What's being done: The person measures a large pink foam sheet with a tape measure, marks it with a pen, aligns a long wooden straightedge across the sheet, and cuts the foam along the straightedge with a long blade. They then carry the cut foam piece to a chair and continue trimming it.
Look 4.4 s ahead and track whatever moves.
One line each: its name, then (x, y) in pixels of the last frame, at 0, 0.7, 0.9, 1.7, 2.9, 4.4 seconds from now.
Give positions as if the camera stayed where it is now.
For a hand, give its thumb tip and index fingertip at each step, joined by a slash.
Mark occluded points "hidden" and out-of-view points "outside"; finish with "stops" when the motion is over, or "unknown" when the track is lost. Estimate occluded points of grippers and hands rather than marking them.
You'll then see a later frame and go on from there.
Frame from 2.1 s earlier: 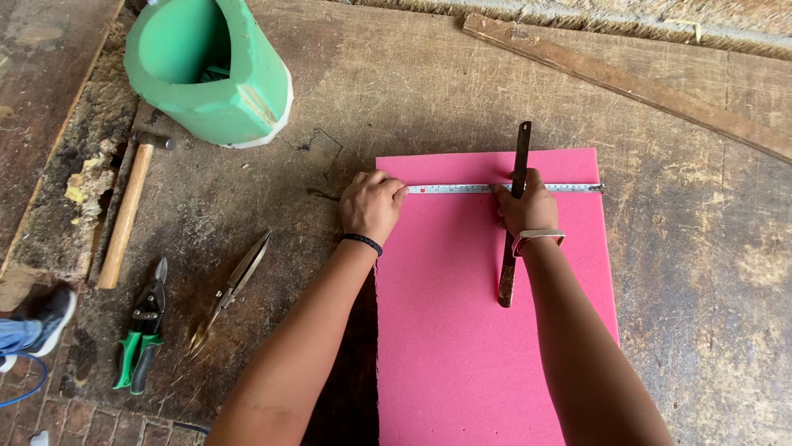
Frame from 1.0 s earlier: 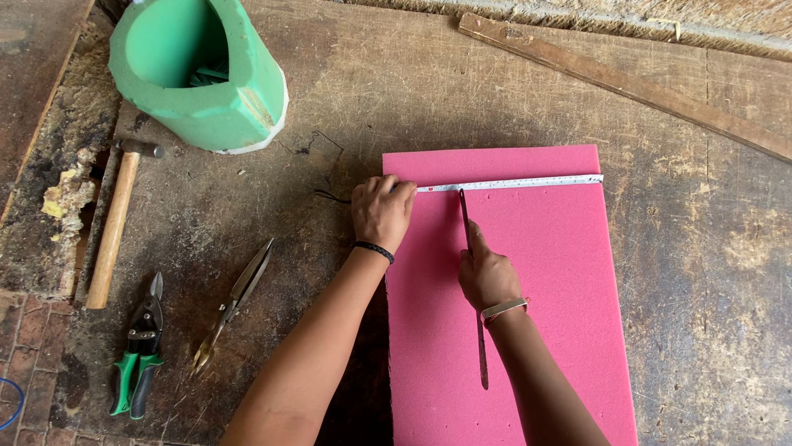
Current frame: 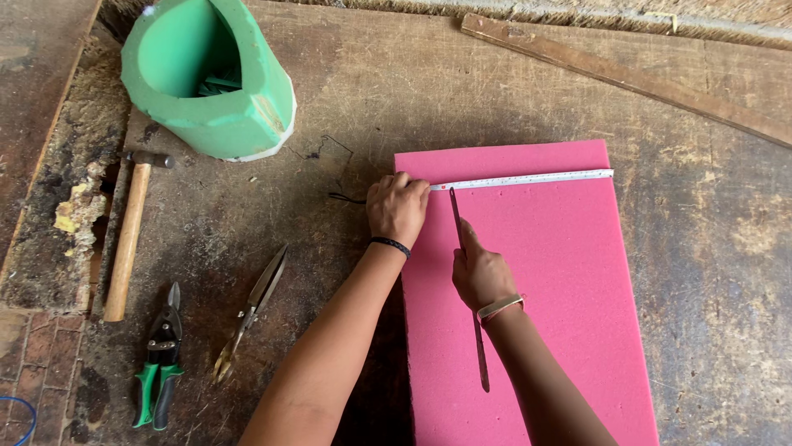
blue tape measure with white tape: (501, 182) (501, 181) (503, 182) (442, 189) (484, 185) (489, 184)
long dark metal blade: (470, 289) (460, 289) (462, 292) (477, 208) (452, 270) (433, 296)
left hand: (427, 189)/(422, 188) (430, 190)/(426, 190) (431, 191)/(426, 194) (423, 194)/(412, 180) (391, 193)/(386, 190) (403, 188)/(400, 190)
right hand: (460, 252)/(465, 219) (453, 256)/(460, 224) (457, 256)/(461, 228) (454, 182)/(475, 176) (449, 230)/(458, 214) (427, 263)/(430, 236)

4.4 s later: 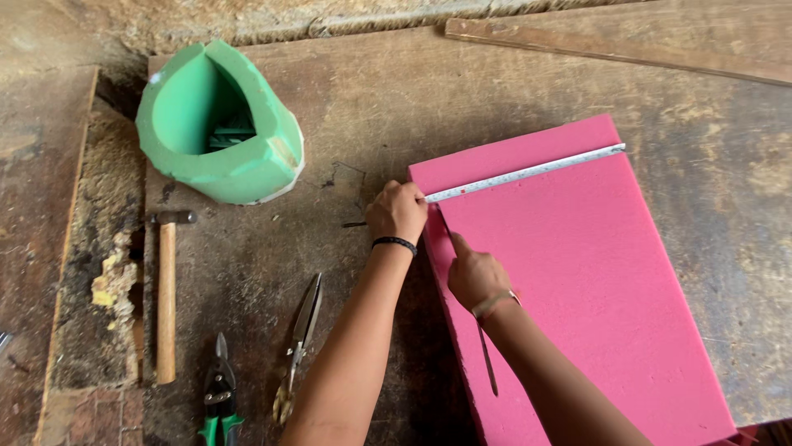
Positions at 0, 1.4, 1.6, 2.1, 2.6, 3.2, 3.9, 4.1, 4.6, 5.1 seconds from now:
blue tape measure with white tape: (505, 178) (360, 253) stops
long dark metal blade: (470, 297) (692, 198) (682, 140) (743, 84) (741, 254) (635, 348) (631, 399) (623, 399) outside outside
long wooden straightedge: (637, 55) (637, 55) (637, 55) (636, 104) (595, 176) (538, 225) (524, 229) (518, 229) (529, 265) (533, 280)
left hand: (419, 198)/(416, 200) (470, 203)/(448, 181) (595, 195)/(563, 161) (581, 206)/(556, 171) (593, 187)/(569, 155) (589, 247)/(564, 205) (589, 250)/(559, 200) (583, 249)/(557, 199) (582, 246)/(556, 199) (585, 242)/(565, 195)
right hand: (458, 266)/(454, 239) (675, 196)/(675, 185) (676, 140)/(670, 128) (689, 103)/(695, 88) (702, 259)/(725, 245) (593, 338)/(623, 318) (607, 405)/(629, 359) (601, 405)/(624, 358) outside/(663, 401) outside/(663, 407)

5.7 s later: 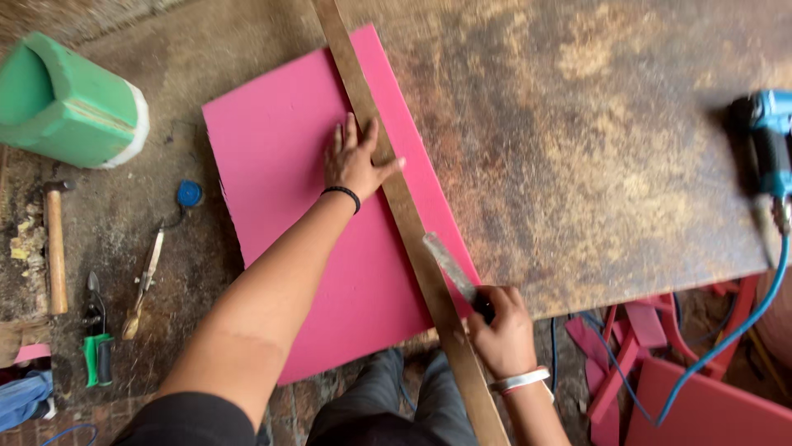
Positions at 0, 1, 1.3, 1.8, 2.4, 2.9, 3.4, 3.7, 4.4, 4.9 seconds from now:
long dark metal blade: (485, 310) (425, 228) (411, 219) (442, 235) (398, 115) (377, 115) (440, 285) (492, 407) (482, 267) (463, 268)
long wooden straightedge: (403, 211) (403, 197) (402, 195) (407, 202) (387, 157) (385, 162) (401, 203) (407, 217) (400, 187) (369, 181)
left hand: (406, 165)/(372, 118) (399, 197)/(374, 118) (401, 194)/(376, 116) (403, 195)/(377, 117) (402, 201)/(376, 125) (397, 201)/(377, 145) (393, 191)/(372, 117) (395, 181)/(371, 106) (417, 174)/(370, 137) (385, 178)/(339, 138)
right hand: (470, 307)/(478, 279) (354, 262)/(377, 247) (379, 262)/(388, 244) (458, 282)/(453, 260) (398, 130)/(404, 97) (380, 132)/(378, 96) (452, 307)/(443, 264) (507, 444)/(500, 406) (479, 323)/(481, 321) (458, 323)/(463, 320)

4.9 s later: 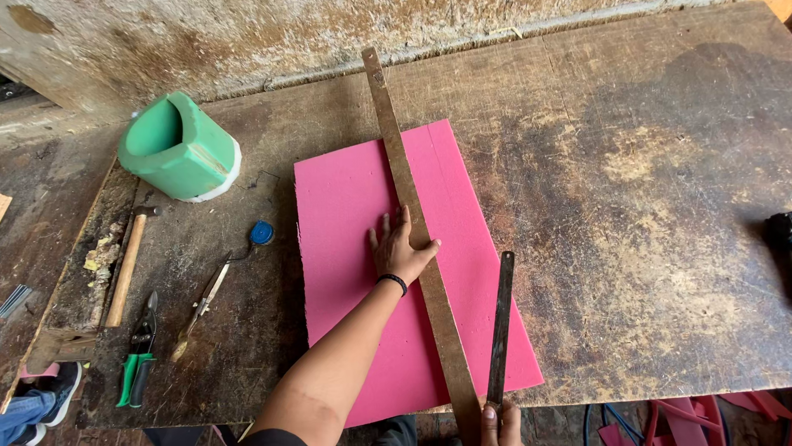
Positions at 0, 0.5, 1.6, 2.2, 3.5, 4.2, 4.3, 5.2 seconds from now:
long dark metal blade: (500, 344) (492, 348) (493, 347) (493, 346) (442, 207) (416, 160) (417, 170) outside
long wooden straightedge: (421, 245) (422, 246) (433, 281) (425, 254) (426, 237) (423, 229) (424, 235) (440, 300)
left hand: (439, 244)/(402, 203) (439, 244)/(405, 205) (440, 242)/(407, 203) (440, 246)/(407, 205) (432, 284)/(412, 213) (435, 288)/(413, 219) (432, 286)/(412, 220) (436, 266)/(408, 202)
right hand: (492, 402)/(496, 400) (485, 411)/(493, 404) (485, 405)/(490, 397) (484, 414)/(495, 400) (450, 236)/(460, 209) (415, 174)/(415, 155) (417, 188)/(417, 168) outside

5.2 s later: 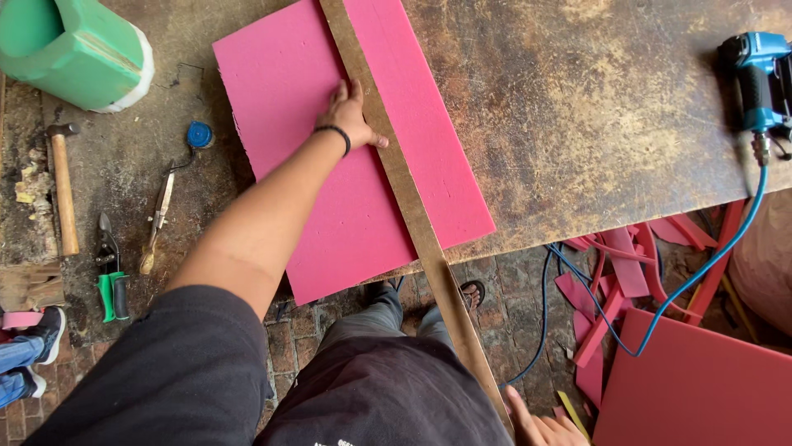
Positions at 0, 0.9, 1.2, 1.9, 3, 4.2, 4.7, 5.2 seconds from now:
long dark metal blade: (497, 382) (444, 220) (439, 220) (427, 217) (429, 221) (440, 214) (359, 52) (347, 50)
long wooden straightedge: (401, 180) (359, 138) (359, 135) (359, 146) (360, 148) (360, 131) (357, 115) (356, 111)
left hand: (392, 145)/(354, 79) (375, 137)/(341, 94) (378, 138)/(347, 93) (376, 135)/(345, 90) (378, 137)/(346, 92) (388, 141)/(339, 96) (379, 171)/(349, 101) (375, 172)/(356, 120)
right hand: (522, 413)/(516, 386) (440, 274)/(445, 270) (432, 274)/(438, 269) (423, 267)/(430, 258) (425, 272)/(433, 269) (446, 267)/(452, 260) (364, 80)/(366, 50) (351, 69)/(349, 46)

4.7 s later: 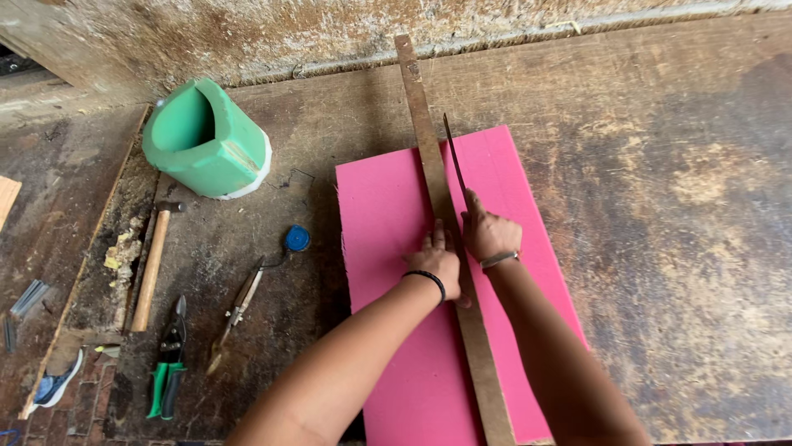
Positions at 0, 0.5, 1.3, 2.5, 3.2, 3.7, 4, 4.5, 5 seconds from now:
long dark metal blade: (463, 188) (448, 182) outside (509, 359) (489, 364) (498, 373) (495, 372) (506, 377) (442, 194)
long wooden straightedge: (453, 248) (455, 245) (460, 332) (432, 265) (427, 271) (432, 306) (433, 311) (428, 282) (429, 252)
left hand: (469, 311)/(446, 232) (466, 313)/(450, 251) (456, 284)/(438, 212) (451, 271)/(425, 226) (446, 272)/(423, 227) (443, 269)/(422, 224) (444, 267)/(420, 223) (439, 273)/(423, 223) (440, 290)/(422, 218)
right hand: (463, 214)/(470, 187) (450, 199)/(451, 178) outside (493, 427)/(502, 423) (477, 429)/(486, 421) (484, 435)/(494, 418) (480, 433)/(485, 429) (495, 445)/(505, 430) (446, 222)/(455, 196)

